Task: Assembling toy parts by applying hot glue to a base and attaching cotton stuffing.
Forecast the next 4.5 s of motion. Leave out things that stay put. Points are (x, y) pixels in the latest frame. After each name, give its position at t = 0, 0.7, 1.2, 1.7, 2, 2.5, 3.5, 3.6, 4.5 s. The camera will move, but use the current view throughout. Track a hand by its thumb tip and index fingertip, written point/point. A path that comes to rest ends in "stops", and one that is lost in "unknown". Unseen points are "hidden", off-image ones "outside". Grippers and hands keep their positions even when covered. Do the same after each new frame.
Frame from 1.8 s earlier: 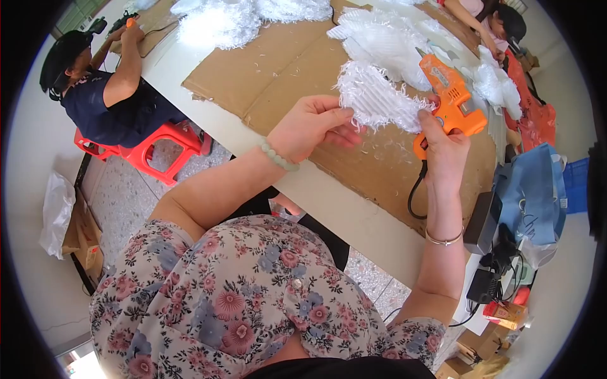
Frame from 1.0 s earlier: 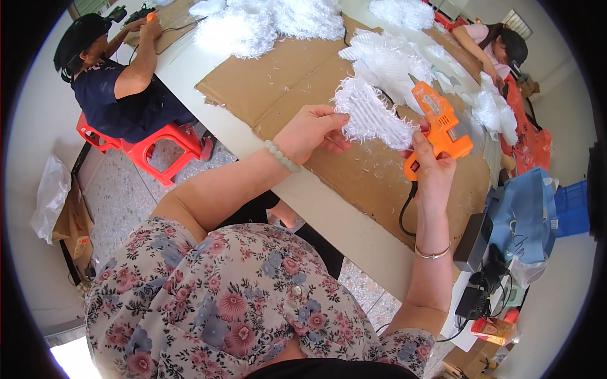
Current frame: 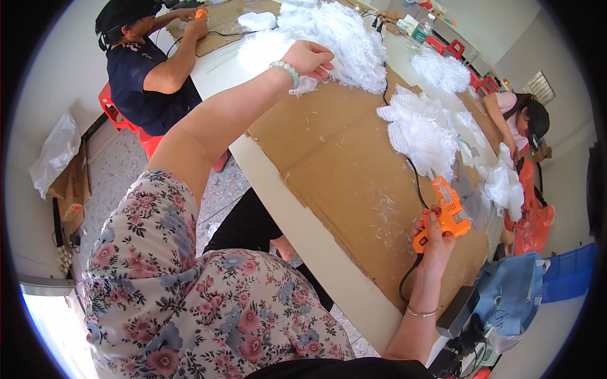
orange hot glue gun: (447, 211) (437, 213) (434, 211) (443, 212) (445, 210) (457, 219) (461, 204) stops
ribbed white fabric wing: hidden hidden hidden hidden (425, 116) (441, 128) (374, 173) (378, 174) (384, 185)
left hand: (328, 51)/(327, 54) (299, 56)/(292, 45) (313, 51)/(309, 34) (410, 123)/(418, 112) (420, 106)/(420, 105) (448, 99)/(455, 98) (374, 142)/(377, 143) (373, 138)/(377, 133) (377, 194)/(382, 187)
right hand: (433, 213)/(433, 207) (424, 215)/(425, 209) (421, 211)/(420, 206) (431, 210)/(430, 205) (434, 210)/(432, 204) (451, 214)/(448, 208) (450, 203)/(449, 199) (455, 204)/(454, 200) (456, 202)/(456, 198)

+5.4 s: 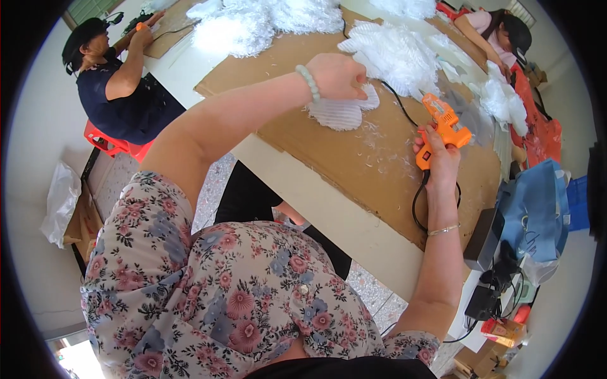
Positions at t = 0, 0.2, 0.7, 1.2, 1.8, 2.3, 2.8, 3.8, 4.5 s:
orange hot glue gun: (444, 127) (443, 131) (444, 127) (440, 128) (435, 130) (436, 127) (438, 131) (434, 135) (423, 143)
ribbed white fabric wing: (343, 107) (343, 108) (354, 104) (378, 133) (363, 133) (352, 150) stops
left hand: (362, 92)/(356, 82) (353, 76)/(351, 67) (371, 112)/(368, 109) (388, 142)/(398, 120) (375, 133)/(382, 110) (353, 89)/(355, 79) (365, 135)/(372, 131) (364, 97)/(396, 83) (348, 74)/(388, 61)
right hand: (430, 128)/(429, 123) (430, 130)/(429, 125) (430, 128)/(430, 124) (428, 128)/(428, 125) (423, 133)/(423, 129) (426, 129)/(426, 126) (425, 131)/(426, 127) (417, 137)/(416, 129) (405, 145)/(405, 140)

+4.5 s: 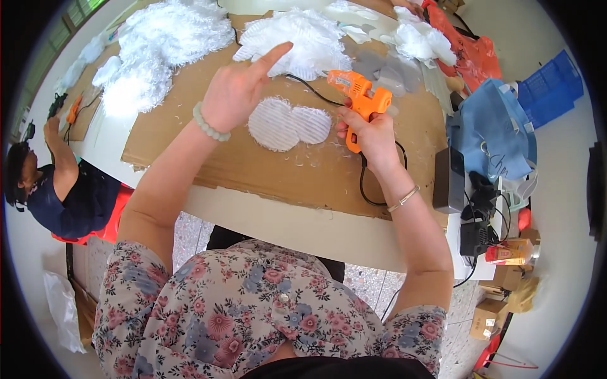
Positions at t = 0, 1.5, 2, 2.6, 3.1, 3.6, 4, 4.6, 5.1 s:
orange hot glue gun: (361, 100) (417, 165) (413, 168) (435, 158) (398, 128) (373, 146) (425, 141) (440, 120) (421, 136)
clear plastic wing insert: hidden (360, 92) (365, 100) (368, 137) (341, 123) (332, 139) (316, 74) (258, 117) (272, 131)
left hand: (264, 75)/(287, 48) (355, 73)/(352, 78) (356, 84)/(352, 82) (344, 131)/(358, 117) (307, 120)/(316, 97) (309, 138)/(323, 111) (324, 70)/(324, 66) (266, 85)/(282, 72) (293, 127)/(303, 121)
right hand: (345, 110)/(345, 105) (403, 167)/(400, 160) (400, 170)/(397, 163) (413, 161)/(417, 149) (374, 139)/(377, 125) (362, 158)/(359, 144) (399, 145)/(404, 135) (420, 114)/(425, 115) (407, 139)/(403, 132)

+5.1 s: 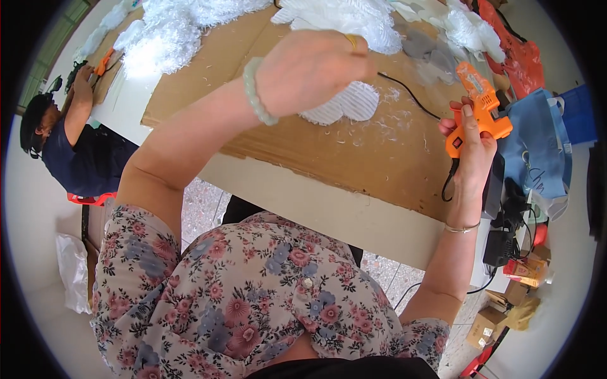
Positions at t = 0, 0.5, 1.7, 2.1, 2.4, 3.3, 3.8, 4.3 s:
orange hot glue gun: (482, 107) (474, 108) (421, 90) (419, 92) (419, 90) (416, 79) stops
clear plastic wing insert: (322, 76) (336, 92) (337, 88) (336, 85) (336, 83) (335, 85) (347, 88) (347, 88)
left hand: (350, 73)/(361, 69) (335, 113)/(339, 108) (343, 109)/(349, 100) (343, 109)/(351, 100) (344, 103)/(346, 98) (342, 116)/(348, 105) (311, 64)/(308, 62) (313, 60)/(308, 59)
right hand: (467, 107)/(463, 99) (460, 111)/(455, 102) (417, 97)/(403, 88) (413, 97)/(401, 88) (413, 97)/(401, 89) (410, 90)/(400, 81) stops

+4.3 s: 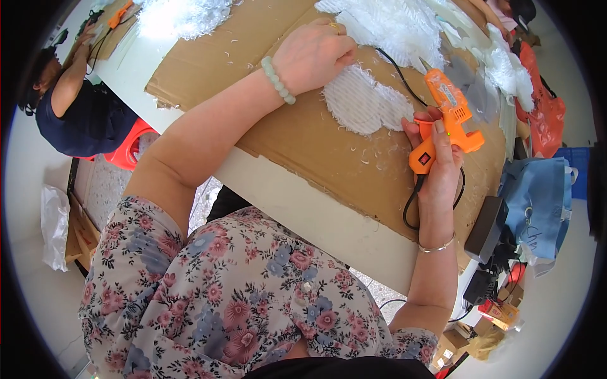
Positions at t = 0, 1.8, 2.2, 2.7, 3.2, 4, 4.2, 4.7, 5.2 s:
orange hot glue gun: (450, 116) (477, 142) (464, 159) (464, 157) (461, 152) (452, 139) (449, 132) (458, 123) (460, 131)
left hand: (348, 60)/(343, 56) (366, 134)/(375, 129) (361, 145)/(370, 137) (367, 144)/(365, 141) (363, 146)/(372, 137) (363, 147)/(374, 139) stops
right hand: (440, 122)/(432, 109) (464, 155)/(459, 137) (448, 172)/(452, 168) (448, 170)/(453, 165) (446, 166)/(449, 163) (444, 157)/(448, 156) (442, 151)/(448, 150) (453, 147)/(455, 137) (452, 154)/(456, 143)

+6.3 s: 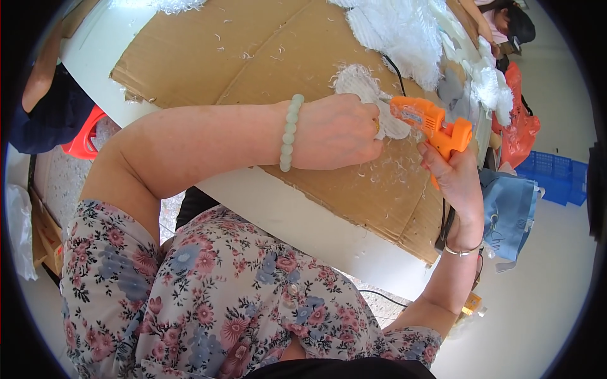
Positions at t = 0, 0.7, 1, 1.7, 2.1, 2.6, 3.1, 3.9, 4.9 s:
orange hot glue gun: (434, 124) (435, 119) (465, 121) (458, 160) (463, 139) (441, 111) (437, 138) (455, 139) (456, 134)
translucent glue stick: hidden hidden hidden hidden hidden hidden (485, 131) (466, 194) (440, 204)
left hand: (355, 145)/(350, 138) (358, 147)/(353, 141) (353, 144)/(362, 138) (380, 128)/(390, 124) (426, 176)/(430, 163) (421, 138)/(427, 124) (412, 166)/(422, 147) (423, 164)/(435, 150) (432, 162)/(437, 152)
right hand: (423, 147)/(429, 140) (422, 143)/(424, 132) (449, 133)/(443, 129) (450, 161)/(440, 152) (463, 149)/(457, 125) (480, 128)/(482, 126) (479, 142)/(478, 143) (450, 247)/(454, 240) (431, 237)/(434, 237)

